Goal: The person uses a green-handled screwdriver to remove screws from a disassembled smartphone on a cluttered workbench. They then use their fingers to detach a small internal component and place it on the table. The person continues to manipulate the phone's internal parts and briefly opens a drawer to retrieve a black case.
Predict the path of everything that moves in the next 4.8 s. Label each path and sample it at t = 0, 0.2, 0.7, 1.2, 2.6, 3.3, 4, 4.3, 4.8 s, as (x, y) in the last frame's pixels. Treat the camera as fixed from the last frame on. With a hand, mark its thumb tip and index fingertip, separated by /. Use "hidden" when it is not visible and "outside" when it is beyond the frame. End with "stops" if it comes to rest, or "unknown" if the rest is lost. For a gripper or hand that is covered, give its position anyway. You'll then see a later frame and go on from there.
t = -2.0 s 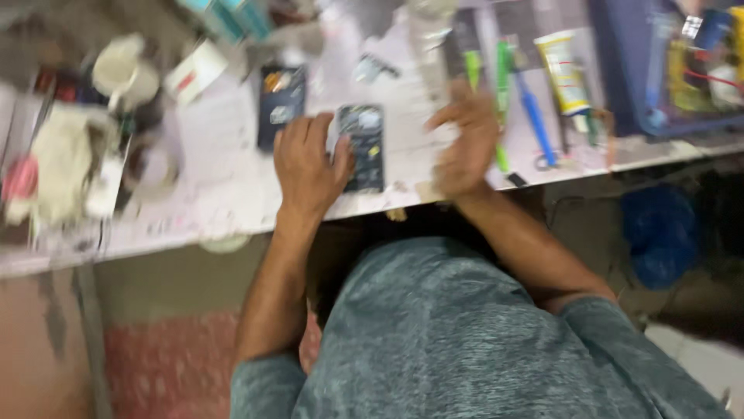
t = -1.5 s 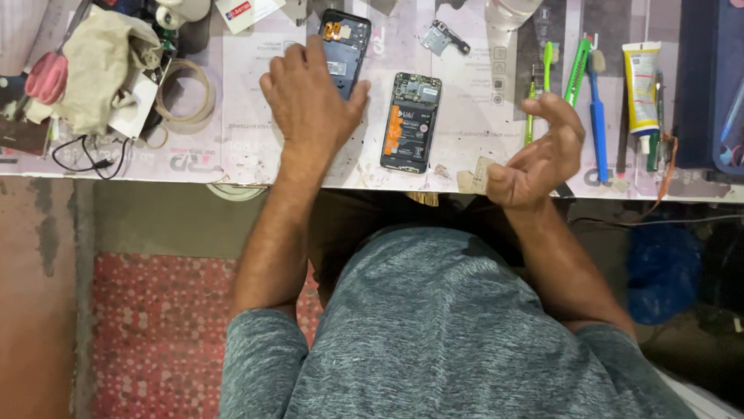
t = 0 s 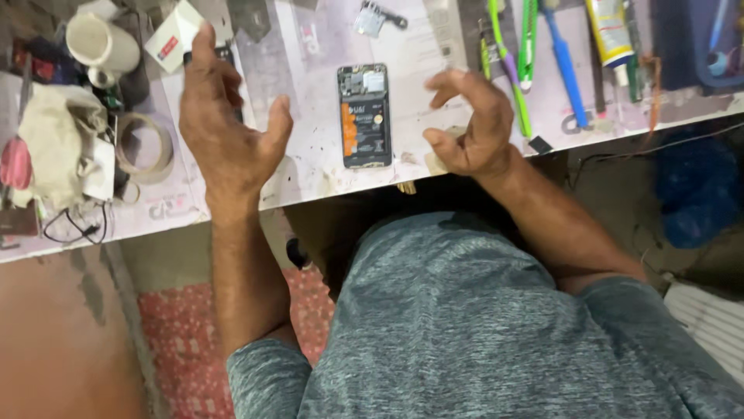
green-handled screwdriver: (485, 54) (485, 54) (485, 54) (485, 54) (408, 81) (451, 106) (484, 53) (448, 76) (459, 72)
left hand: (281, 105)/(201, 31) (281, 55)/outside (336, 88)/(192, 10) (293, 128)/(211, 122) (309, 85)/(300, 88) (303, 94)/(298, 91) (313, 93)/(283, 58) (317, 92)/(304, 75) (388, 170)/(362, 132)
right hand: (427, 128)/(456, 73) (421, 123)/(451, 71) (413, 123)/(444, 77) (484, 86)/(494, 81) (439, 120)/(421, 105) (430, 119)/(445, 102) (509, 59)/(492, 43) (448, 92)/(450, 73) (467, 74)/(464, 59)

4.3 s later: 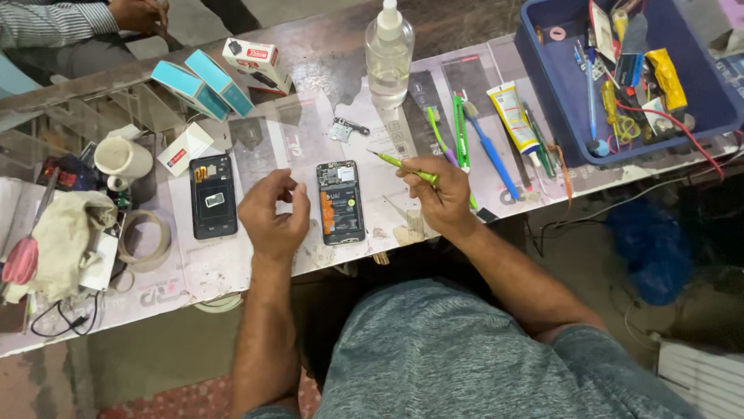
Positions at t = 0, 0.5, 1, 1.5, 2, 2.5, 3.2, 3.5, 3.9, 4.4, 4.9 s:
green-handled screwdriver: (407, 166) (416, 163) (363, 165) (367, 163) (369, 160) (370, 158) (370, 157) (367, 148) (363, 146) (372, 131) hidden
left hand: (300, 185)/(289, 172) (364, 246)/(339, 214) (373, 254)/(345, 218) (373, 258)/(346, 221) (372, 257)/(345, 223) (369, 255)/(341, 225) (367, 255)/(338, 227) (360, 252)/(335, 228) (357, 249)/(333, 228) (357, 246)/(329, 221) (303, 234)/(304, 244)
right hand: (410, 178)/(409, 164) (421, 165)/(417, 154) (363, 158)/(366, 161) (376, 152)/(373, 152) (375, 142)/(373, 150) (376, 137)/(373, 148) (378, 134)/(375, 145) (365, 136)/(366, 142) (358, 131)/(361, 140) (367, 120)/(363, 127) (444, 84)/(448, 153)

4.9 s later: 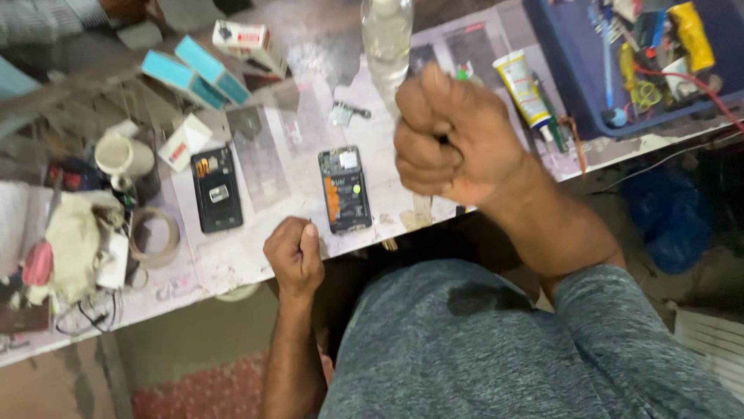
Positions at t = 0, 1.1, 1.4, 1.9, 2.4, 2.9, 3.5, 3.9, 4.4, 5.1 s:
opened smartphone with exposed battery: (345, 189) (345, 189) (345, 189) (345, 189) (345, 189) (345, 189) (345, 189) (349, 182) (350, 184) (331, 192)
green-handled screwdriver: hidden (398, 151) (384, 139) (454, 207) (414, 164) (418, 151) (374, 135) (400, 128) (408, 118) (407, 175)
left hand: (310, 222)/(311, 232) (291, 199)/(301, 213) (287, 200)/(298, 214) (296, 196)/(300, 211) (305, 198)/(306, 210) (363, 232)/(332, 197) (371, 231)/(340, 192) (371, 229)/(330, 180) (321, 183)/(330, 152) (324, 176)/(369, 163)
right hand: (445, 61)/(453, 134) (373, 139)/(410, 180) (365, 140)/(408, 182) (448, 217)/(447, 241) (405, 175)/(412, 195) (402, 161)/(404, 155) (383, 146)/(371, 133) (380, 152)/(391, 139) (376, 152)/(379, 119) (367, 198)/(366, 162)

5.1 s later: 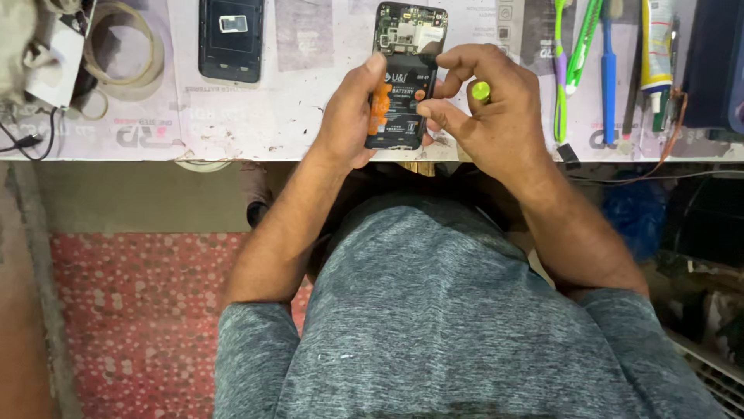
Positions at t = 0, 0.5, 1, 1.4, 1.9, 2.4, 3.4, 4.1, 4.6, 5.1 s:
opened smartphone with exposed battery: (405, 77) (401, 80) (408, 81) (422, 85) (422, 87) (424, 89) (425, 90) (435, 76) (424, 78) (428, 92)
green-handled screwdriver: (480, 93) (519, 94) (495, 76) (478, 63) (486, 59) (487, 58) (486, 73) (483, 81) (474, 83) (485, 60)
left hand: (374, 56)/(428, 62) (399, 96)/(424, 77) (399, 98)/(424, 77) (409, 104)/(425, 74) (410, 82)/(417, 66) (407, 86)/(413, 71) (410, 93)/(412, 65) (417, 99)/(417, 69) (407, 78)/(407, 55) (412, 80)/(412, 67)
right hand: (418, 105)/(438, 57) (531, 78)/(503, 89) (637, 2)/outside (421, 75)/(450, 21) (423, 81)/(451, 33) (431, 80)/(453, 33) (441, 83)/(454, 71) (438, 107)/(444, 92) (432, 98)/(436, 91) (433, 72)/(440, 72)

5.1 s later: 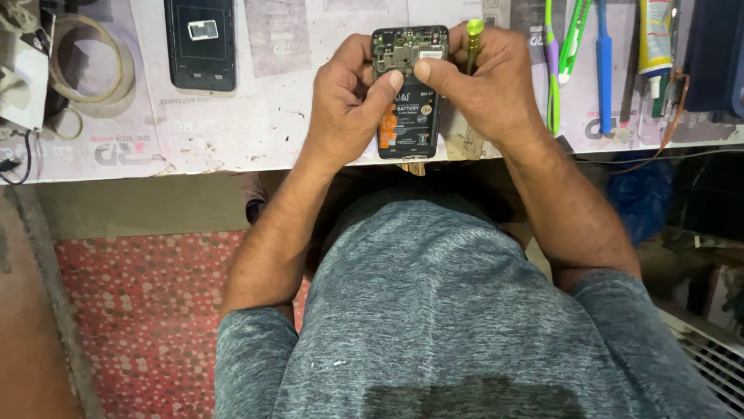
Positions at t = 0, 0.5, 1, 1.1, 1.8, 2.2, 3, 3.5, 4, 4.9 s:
green-handled screwdriver: (473, 49) (474, 59) (470, 59) (474, 58) (477, 58) (473, 66) (470, 66) (459, 67) (455, 69) (462, 63)
left hand: (397, 74)/(397, 60) (401, 78)/(394, 65) (400, 77)/(396, 62) (403, 78)/(397, 62) (406, 79)/(398, 70) (403, 78)/(398, 66) (403, 75)/(392, 47) (395, 73)/(380, 51) (392, 75)/(379, 55) (395, 75)/(387, 55)
right hand: (420, 65)/(427, 64) (421, 70)/(438, 74) (417, 67)/(448, 81) (418, 65)/(449, 79) (421, 68)/(450, 79) (429, 86)/(431, 69) (423, 86)/(434, 79) (414, 86)/(421, 73) stops

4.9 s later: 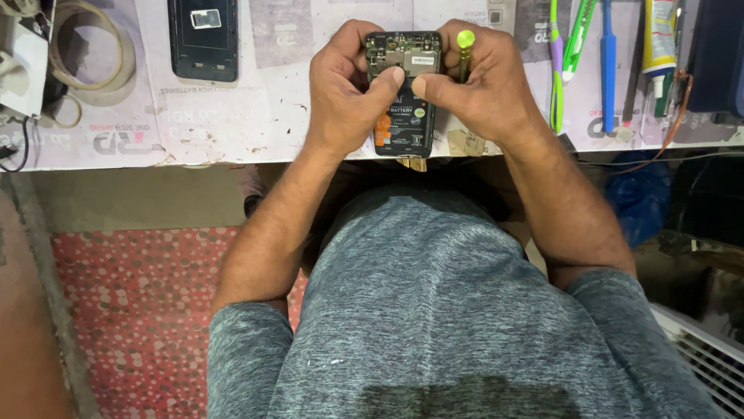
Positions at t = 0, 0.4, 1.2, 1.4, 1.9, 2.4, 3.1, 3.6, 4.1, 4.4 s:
opened smartphone with exposed battery: (403, 95) (399, 96) (404, 89) (407, 86) (399, 92) (398, 90) (397, 91) (411, 75) (406, 76) (395, 85)
green-handled screwdriver: (465, 59) (458, 62) (468, 54) (474, 49) (462, 60) (459, 57) (454, 60) (469, 39) (455, 43) (434, 48)
left hand: (398, 71)/(390, 50) (393, 70)/(382, 51) (388, 78)/(391, 40) (393, 77)/(395, 37) (396, 74)/(388, 51) (391, 73)/(388, 48) (390, 68)/(384, 51) (395, 67)/(398, 37) (390, 64)/(393, 41) (379, 64)/(376, 49)
right hand: (418, 84)/(424, 69) (414, 85)/(419, 72) (417, 77)/(423, 59) (428, 75)/(431, 58) (415, 81)/(420, 66) (415, 78)/(425, 67) (412, 79)/(420, 66) (421, 56)/(427, 44) (410, 55)/(422, 45) (397, 66)/(403, 55)

